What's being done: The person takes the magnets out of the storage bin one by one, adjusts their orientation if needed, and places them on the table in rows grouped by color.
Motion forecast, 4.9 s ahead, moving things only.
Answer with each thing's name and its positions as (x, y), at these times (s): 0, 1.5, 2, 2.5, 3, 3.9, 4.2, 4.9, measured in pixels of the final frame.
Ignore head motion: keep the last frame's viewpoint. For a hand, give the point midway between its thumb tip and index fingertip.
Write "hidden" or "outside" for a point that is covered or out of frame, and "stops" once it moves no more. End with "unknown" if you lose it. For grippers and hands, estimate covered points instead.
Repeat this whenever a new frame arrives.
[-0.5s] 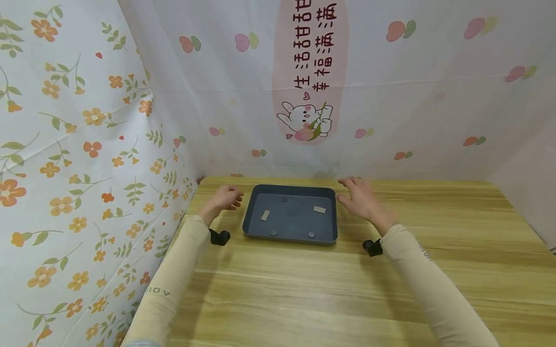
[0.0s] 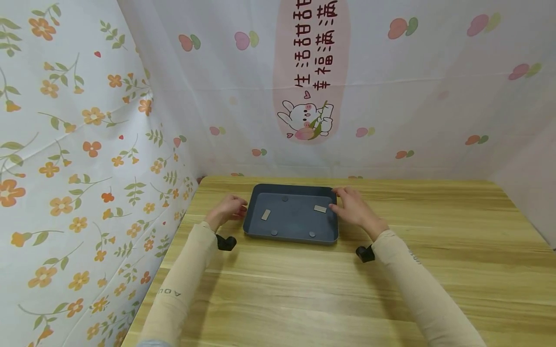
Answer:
right hand: (335, 198) (326, 207) stops

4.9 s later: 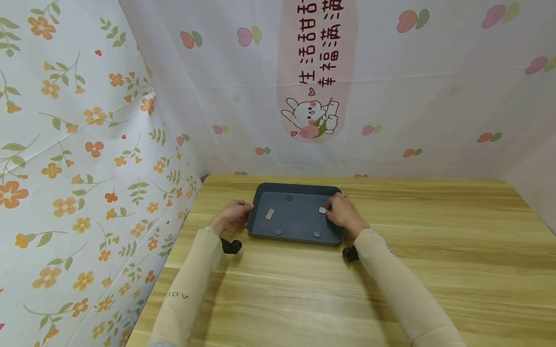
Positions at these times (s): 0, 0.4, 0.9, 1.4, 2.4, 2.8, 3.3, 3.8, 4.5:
silver rectangular magnet: (323, 210) (324, 210) (324, 210) (324, 211) (325, 211) (325, 211) (325, 211) (327, 209) (333, 200)
right hand: (330, 211) (331, 211) (331, 212) (331, 213) (330, 213) (330, 213) (330, 213) (333, 210) (337, 203)

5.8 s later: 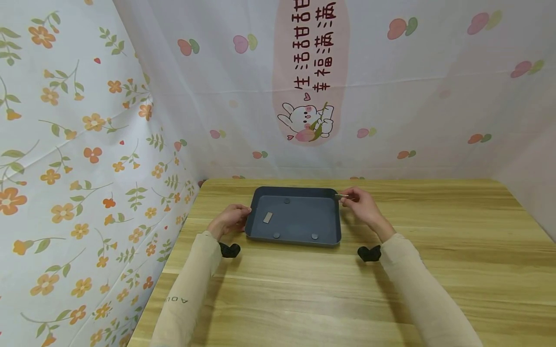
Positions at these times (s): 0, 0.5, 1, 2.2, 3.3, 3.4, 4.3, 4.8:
silver rectangular magnet: (341, 196) (347, 196) (350, 195) (360, 201) (359, 206) stops
right hand: (345, 197) (350, 195) (354, 195) (363, 203) (364, 208) stops

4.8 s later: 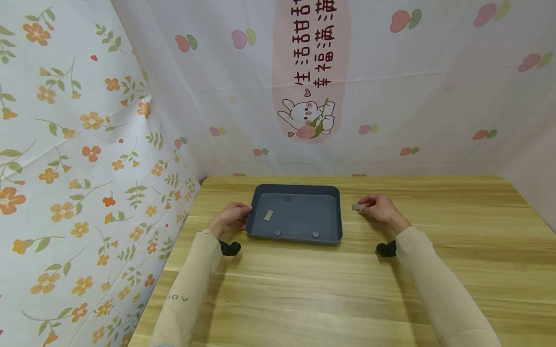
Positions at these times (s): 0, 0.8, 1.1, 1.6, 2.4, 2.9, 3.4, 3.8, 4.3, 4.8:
right hand: (363, 207) (363, 207) (363, 208) (363, 208) (364, 207) (364, 207) (360, 198) (342, 190) (314, 198) (291, 210)

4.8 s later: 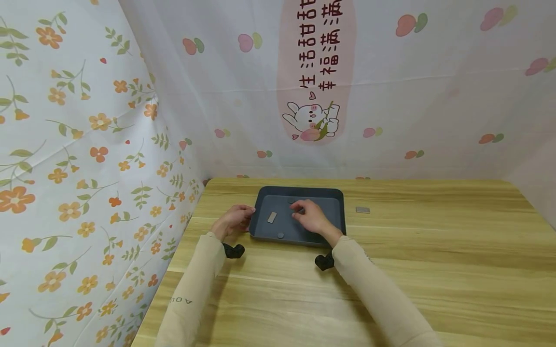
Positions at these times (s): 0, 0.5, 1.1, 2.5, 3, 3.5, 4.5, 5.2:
right hand: (295, 212) (283, 217) (277, 220) (278, 219) (281, 219) stops

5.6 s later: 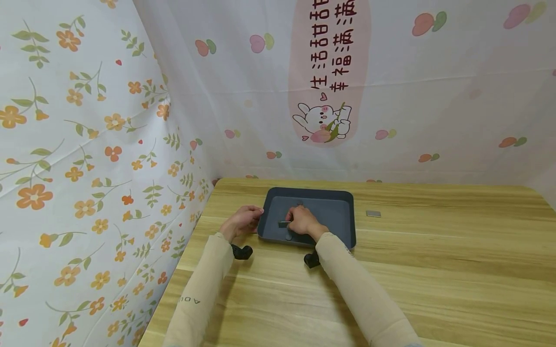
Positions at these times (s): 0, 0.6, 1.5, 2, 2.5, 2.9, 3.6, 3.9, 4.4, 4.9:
silver rectangular magnet: (284, 224) (284, 224) (285, 224) (286, 223) (287, 222) (288, 221) (292, 212) (296, 207) (303, 202) (312, 195)
right hand: (291, 225) (290, 228) (291, 228) (291, 226) (292, 224) (293, 224) (297, 214) (301, 210) (307, 204) (317, 198)

